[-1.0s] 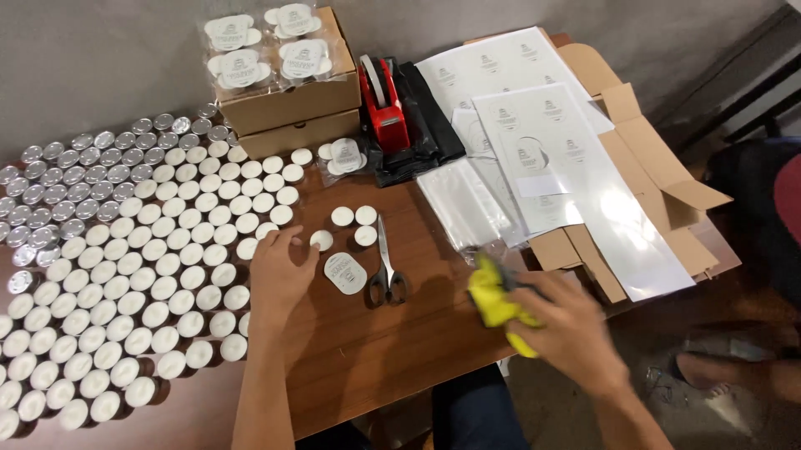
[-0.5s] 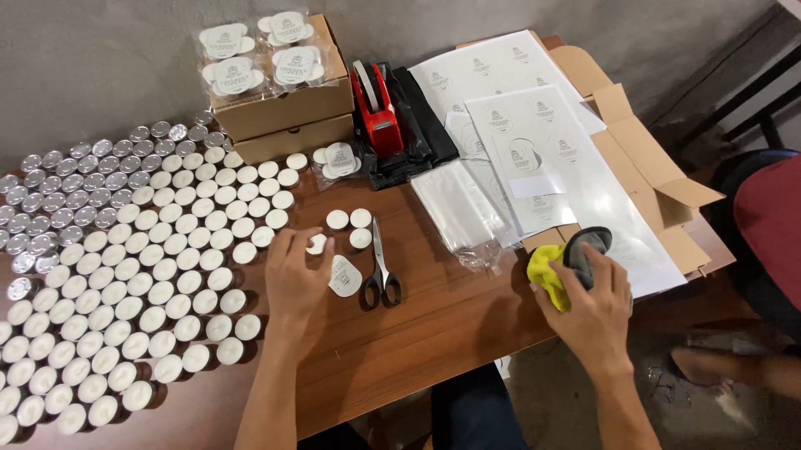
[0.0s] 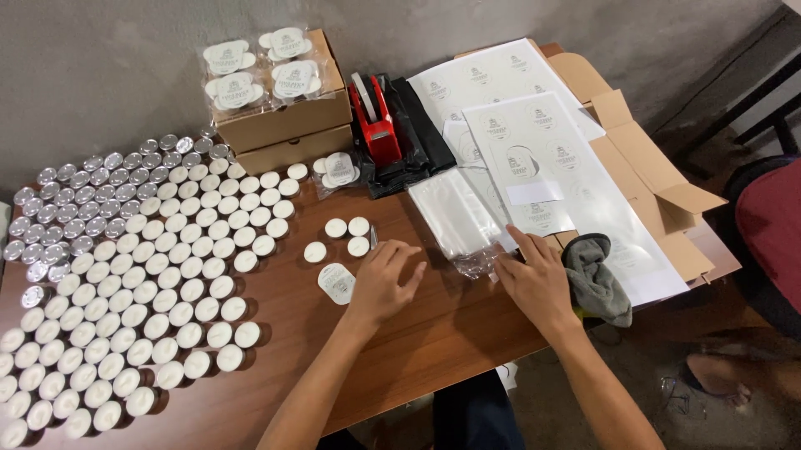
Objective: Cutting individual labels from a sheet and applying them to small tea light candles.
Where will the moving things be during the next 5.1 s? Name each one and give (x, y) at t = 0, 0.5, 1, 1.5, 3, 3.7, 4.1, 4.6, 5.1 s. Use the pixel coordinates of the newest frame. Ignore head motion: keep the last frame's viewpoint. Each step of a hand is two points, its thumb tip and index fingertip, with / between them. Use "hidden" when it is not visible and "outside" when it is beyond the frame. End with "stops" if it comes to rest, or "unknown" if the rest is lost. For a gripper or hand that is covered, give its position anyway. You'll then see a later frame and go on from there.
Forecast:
left hand: (425, 264)/(421, 252) (453, 232)/(455, 217) (450, 240)/(455, 220) stops
right hand: (499, 260)/(499, 256) (490, 249)/(492, 249) (489, 248)/(489, 236) (494, 250)/(496, 252) (495, 246)/(500, 256) (485, 256)/(481, 251) (486, 247)/(483, 243) (484, 249)/(486, 249) (486, 253)/(492, 254)

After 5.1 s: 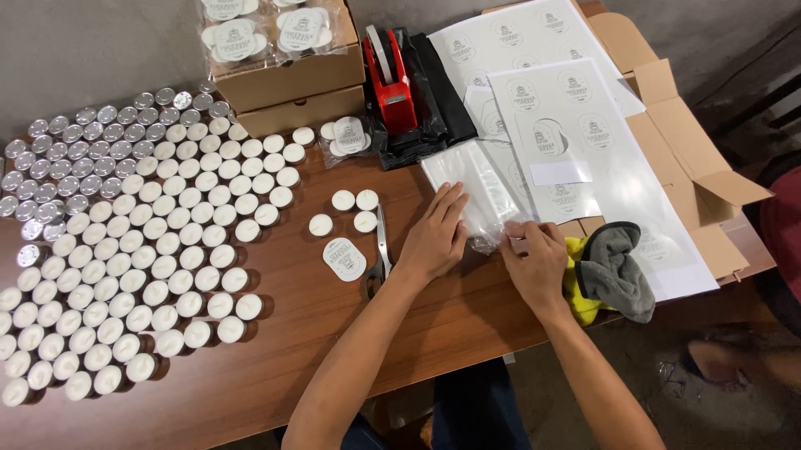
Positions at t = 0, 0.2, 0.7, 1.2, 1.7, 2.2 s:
clear plastic bag: hidden hidden (474, 199) (475, 200) (474, 201) (488, 226)
left hand: (459, 224)/(467, 197) (460, 224)/(466, 196) (460, 225)/(465, 196) (466, 229)/(465, 197) (478, 239)/(466, 199) (475, 235)/(464, 199)
right hand: (501, 235)/(508, 237) (505, 232)/(509, 233) (518, 241)/(512, 238) (508, 246)/(520, 236) (502, 239)/(501, 235) (528, 258)/(527, 252)

